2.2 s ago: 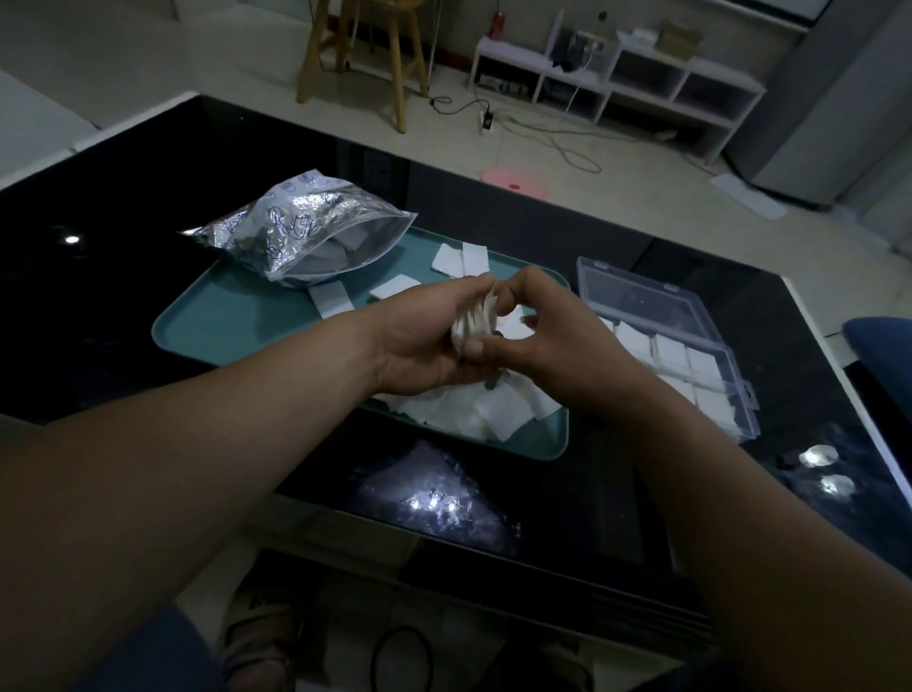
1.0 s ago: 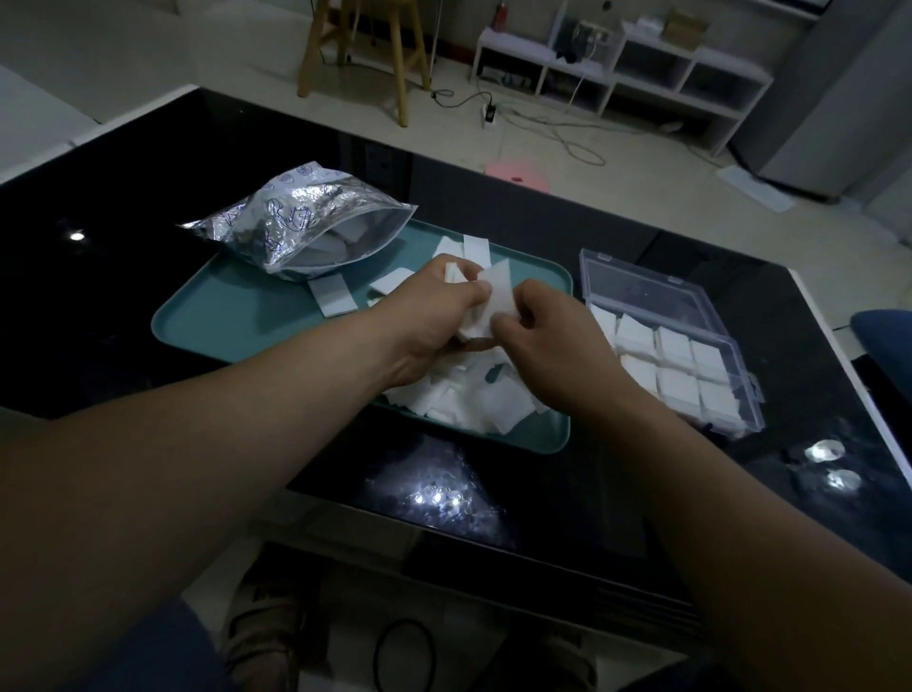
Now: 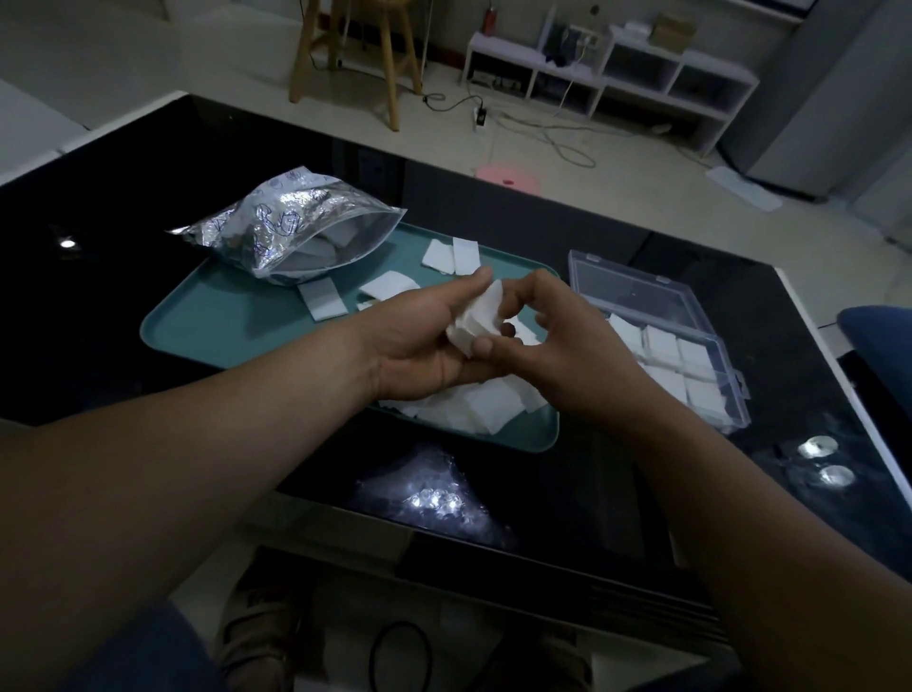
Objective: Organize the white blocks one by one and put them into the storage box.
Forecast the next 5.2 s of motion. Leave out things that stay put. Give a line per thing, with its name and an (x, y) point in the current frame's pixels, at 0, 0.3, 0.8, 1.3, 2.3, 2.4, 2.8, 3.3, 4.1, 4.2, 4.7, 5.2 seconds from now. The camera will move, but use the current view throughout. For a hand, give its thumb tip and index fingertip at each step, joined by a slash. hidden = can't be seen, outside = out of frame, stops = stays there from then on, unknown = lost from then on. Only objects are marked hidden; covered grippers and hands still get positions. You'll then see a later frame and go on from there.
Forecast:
stack of white pads: (476, 318) (486, 313) (499, 318) (488, 332) (527, 338) (535, 342) (587, 327) (603, 314) (598, 317) stops
left hand: (487, 272)/(528, 299) (496, 303)/(503, 291) (502, 273)/(514, 288) (505, 268)/(519, 297) (524, 332)/(554, 331) (534, 329)/(556, 324) (574, 315)/(582, 289) (576, 325)/(588, 308) (589, 327)/(592, 323) (586, 318)/(592, 314) (446, 309)/(471, 284) (488, 372)/(448, 331)
right hand: (478, 342)/(503, 318) (493, 329)/(507, 319) (498, 318)/(512, 351) (490, 323)/(508, 345) (520, 339)/(539, 347) (552, 321)/(559, 343) (596, 325)/(602, 327) (612, 311)/(618, 308) (599, 314)/(605, 322) (612, 305)/(608, 313) (531, 321)/(519, 312) (512, 337)/(492, 310)

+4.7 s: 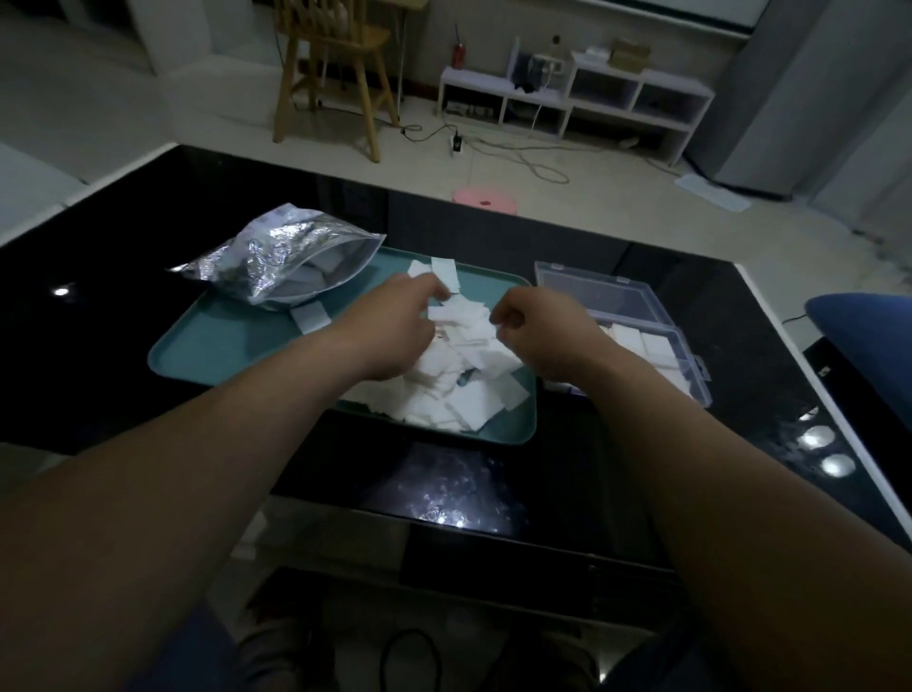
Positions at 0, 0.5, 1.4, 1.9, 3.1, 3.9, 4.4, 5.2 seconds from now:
stack of white pads: (463, 317) (453, 323) (468, 283) (482, 275) (463, 314) (449, 306) (460, 337) (451, 327)
left hand: (425, 321)/(446, 297) (467, 374)/(429, 341) (423, 304)/(413, 296) (428, 312)/(440, 297) (455, 312)/(487, 327) (429, 283)/(444, 284) (473, 305)/(497, 324) (463, 263)/(485, 310)
right hand: (503, 326)/(492, 319) (488, 342)/(469, 319) (499, 276)/(493, 286) (516, 281)/(509, 281) (490, 311)/(485, 316) (478, 317)/(473, 310) (477, 332)/(481, 321) (441, 357)/(463, 323)

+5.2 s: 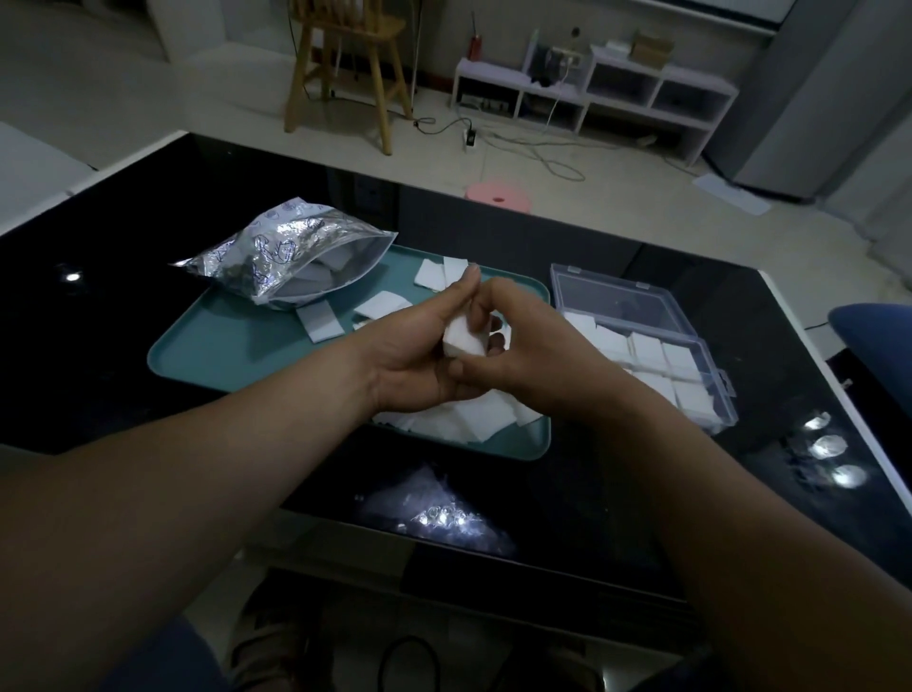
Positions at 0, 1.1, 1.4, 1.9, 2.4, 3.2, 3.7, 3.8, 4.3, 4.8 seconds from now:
stack of white pads: (465, 335) (511, 347) (524, 335) (572, 328) (649, 319) (611, 337) (608, 336) (589, 336) (612, 336) (612, 336)
left hand: (479, 268)/(502, 319) (518, 276)/(554, 332) (523, 300)/(559, 311) (572, 326)/(590, 308) (608, 338)/(608, 331) (599, 355)/(606, 344) (590, 345)/(592, 328) (574, 341)/(578, 326) (401, 350)/(418, 329) (448, 376)/(455, 358)
right hand: (454, 367)/(478, 332) (500, 380)/(526, 352) (544, 327)/(546, 347) (584, 326)/(594, 316) (665, 325)/(671, 315) (630, 338)/(627, 337) (632, 316)/(616, 309) (616, 317)/(602, 308) (508, 343)/(497, 327) (520, 344)/(497, 323)

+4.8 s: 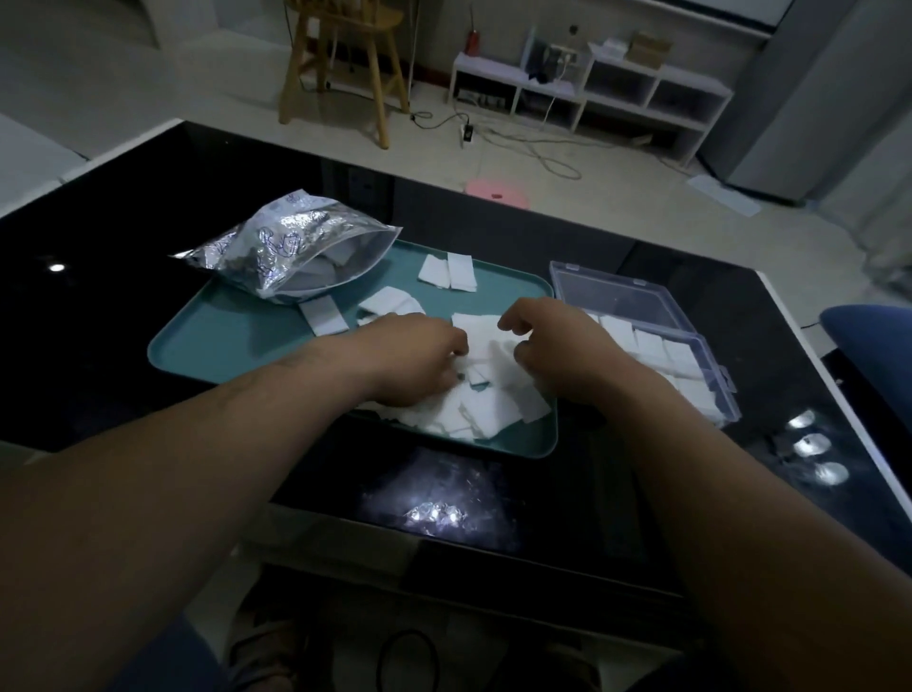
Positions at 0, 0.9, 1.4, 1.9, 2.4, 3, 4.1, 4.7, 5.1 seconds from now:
stack of white pads: (473, 364) (461, 302) (448, 293) (439, 321) (400, 306) (414, 326) (442, 276) (448, 285) (450, 315)
left hand: (455, 373)/(461, 355) (467, 279)/(481, 266) (447, 261)/(448, 268) (463, 261)/(482, 293) (419, 260)/(419, 277) (442, 288)/(444, 295) (469, 243)/(472, 250) (458, 275)/(474, 252) (488, 289)/(481, 286)
right hand: (527, 341)/(503, 320) (468, 296)/(473, 309) (486, 293)/(497, 297) (425, 343)/(454, 319) (514, 293)/(510, 287) (512, 331)/(515, 335) (458, 276)/(460, 290) (519, 269)/(510, 276) (498, 428)/(476, 392)

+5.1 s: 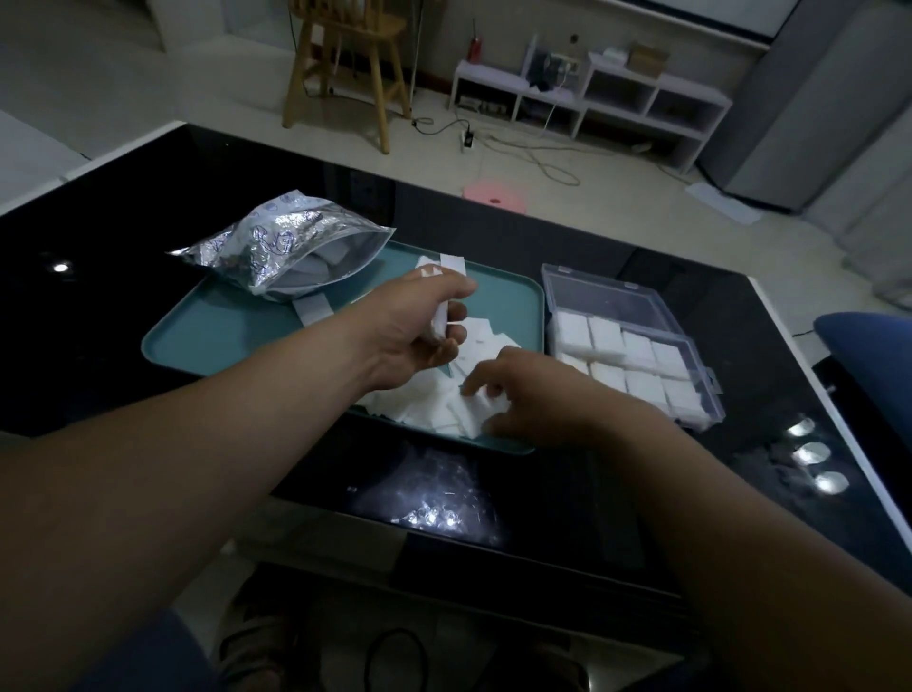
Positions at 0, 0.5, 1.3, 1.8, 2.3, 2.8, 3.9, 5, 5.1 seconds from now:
stack of white pads: (437, 312) (445, 327) (465, 325) (512, 342) (541, 359) (544, 336) (651, 302) (635, 344) (636, 344)
small bunch of white pads: (487, 410) (497, 404) (516, 305) hidden hidden hidden hidden hidden hidden
left hand: (475, 287)/(468, 285) (482, 304)/(480, 302) (486, 271)/(483, 293) (540, 280)/(571, 321) (568, 289)/(593, 343) (539, 325)/(566, 328) (627, 295)/(622, 269) (630, 360)/(630, 337) (631, 359)/(628, 338)
right hand: (484, 425)/(463, 389) (488, 426)/(479, 393) (519, 306)/(532, 317) (508, 376)/(531, 342) (520, 393)/(557, 352) (565, 321)/(568, 331) (669, 302)/(677, 302) (653, 344)/(649, 347) (652, 343)/(657, 338)

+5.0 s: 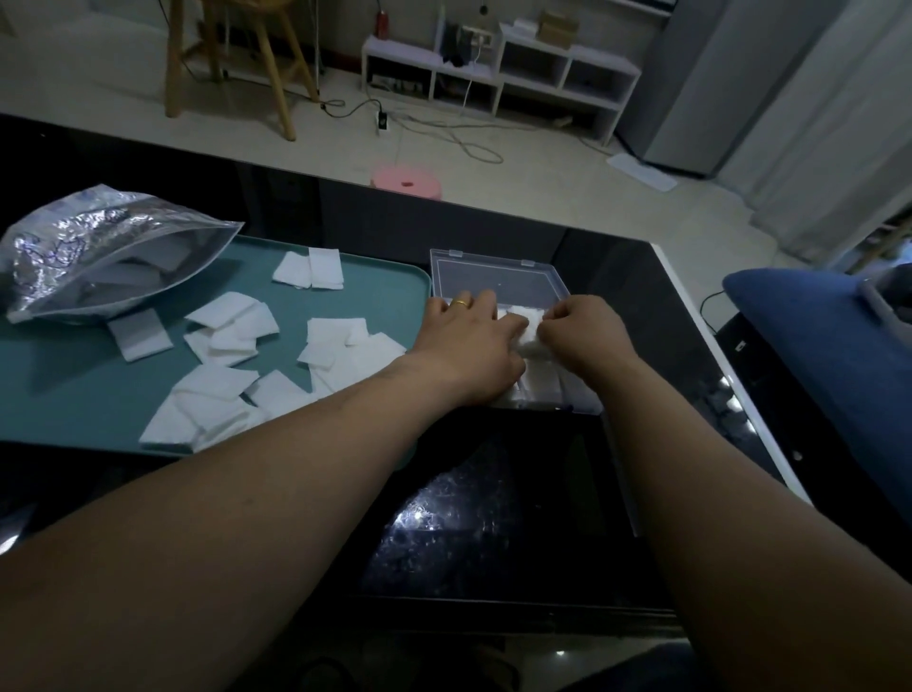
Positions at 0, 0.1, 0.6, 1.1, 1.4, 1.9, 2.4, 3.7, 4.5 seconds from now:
bunch of white pads: (202, 405) (202, 405) (202, 405) (202, 405) (214, 432) (213, 392) (223, 348) (238, 308) (208, 324)
left hand: (516, 347)/(519, 321) (517, 347)/(518, 323) (517, 355)/(524, 333) (292, 323)/(326, 300) (239, 423)/(228, 364) (228, 352)/(234, 355) (237, 323)/(250, 330) (247, 307)/(275, 262) (275, 280)/(286, 295)
right hand: (545, 326)/(541, 330) (544, 325)/(549, 319) (543, 325)/(533, 330) (402, 310)/(403, 282) (286, 400)/(310, 365) (271, 399)/(282, 357) (267, 344)/(280, 352) (323, 308)/(318, 332) (268, 313)/(276, 334)

